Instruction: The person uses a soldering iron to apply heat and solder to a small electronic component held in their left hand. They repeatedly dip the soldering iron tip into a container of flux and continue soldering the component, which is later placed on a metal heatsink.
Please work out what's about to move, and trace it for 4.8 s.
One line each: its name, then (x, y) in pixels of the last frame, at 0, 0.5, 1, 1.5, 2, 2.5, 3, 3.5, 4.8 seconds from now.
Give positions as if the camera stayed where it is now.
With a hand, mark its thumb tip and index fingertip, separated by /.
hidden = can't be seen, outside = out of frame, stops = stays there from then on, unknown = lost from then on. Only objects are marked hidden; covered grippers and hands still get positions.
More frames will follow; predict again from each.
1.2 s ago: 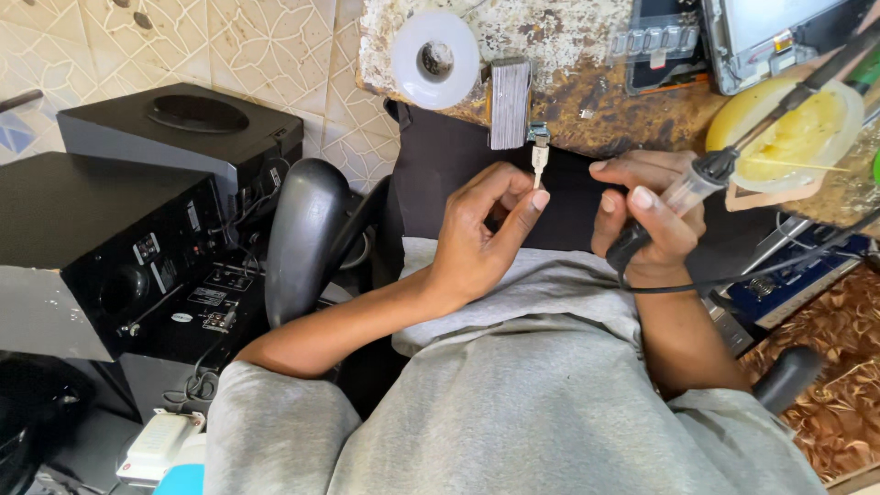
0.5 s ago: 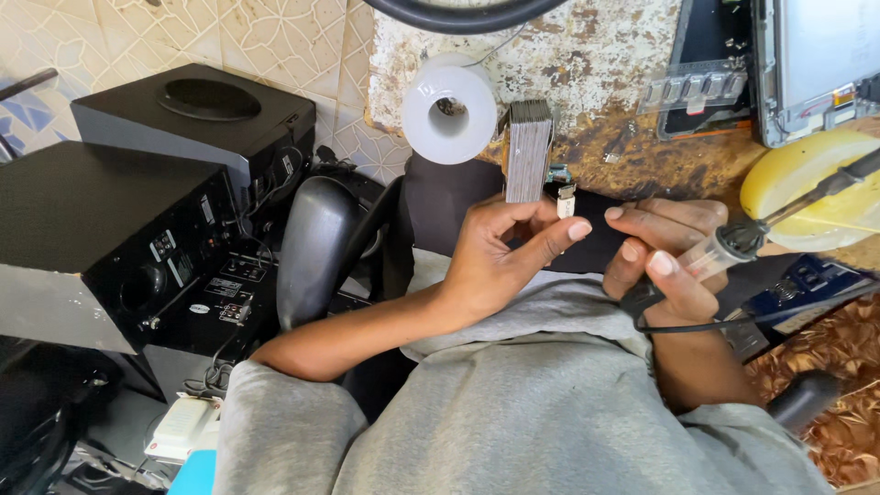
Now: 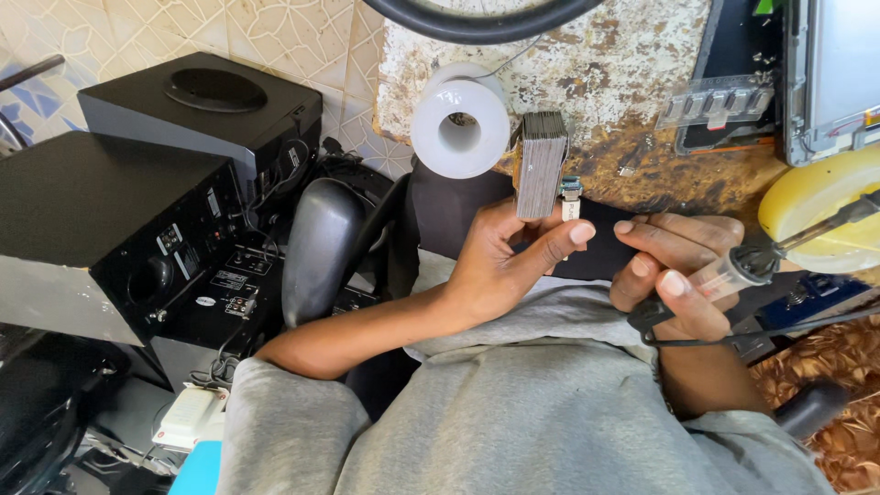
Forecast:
soldering iron with clear handle: (752, 264) (748, 262) (747, 260) (744, 261) (741, 261) (742, 260) (708, 268) (739, 323) (724, 263)
left hand: (584, 230)/(561, 257) (580, 227)/(550, 249) (579, 225)/(562, 249) (579, 227)/(564, 248) (576, 220)/(576, 243) (576, 214)/(580, 244) (576, 213)/(574, 250) (583, 216)/(577, 255) (590, 216)/(581, 254)
right hand: (643, 260)/(669, 277) (642, 262)/(669, 277) (642, 261)/(665, 279) (638, 262)/(664, 278) (637, 261)/(661, 278) (636, 260)/(661, 279) (622, 293)/(625, 278) (756, 353)/(685, 341) (793, 299)/(796, 279)

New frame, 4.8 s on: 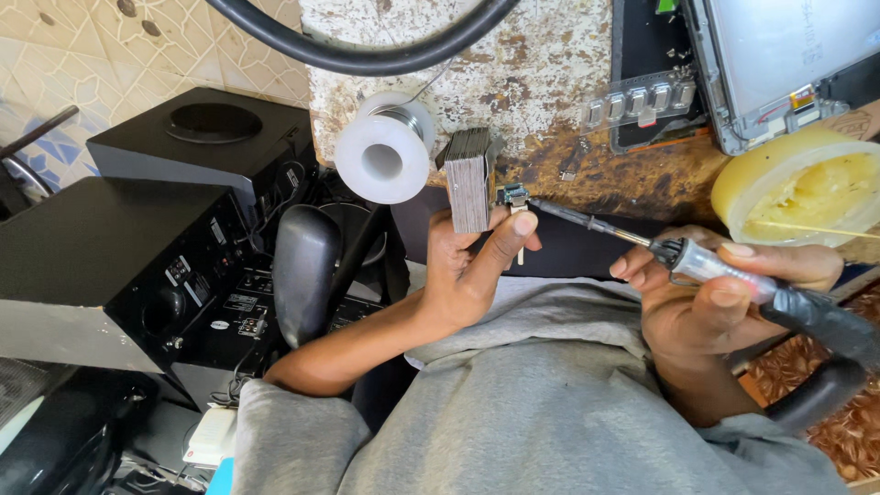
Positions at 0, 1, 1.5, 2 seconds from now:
soldering iron with clear handle: (674, 254) (761, 348) outside hidden
small white USB plug with cable stub: (520, 216) (523, 219) (525, 240) (533, 223)
left hand: (527, 220)/(532, 256) (527, 226)/(533, 263) (540, 236)/(538, 276) (541, 222)/(543, 261)
right hand: (737, 288)/(752, 264) (624, 385)/(697, 395) outside unknown

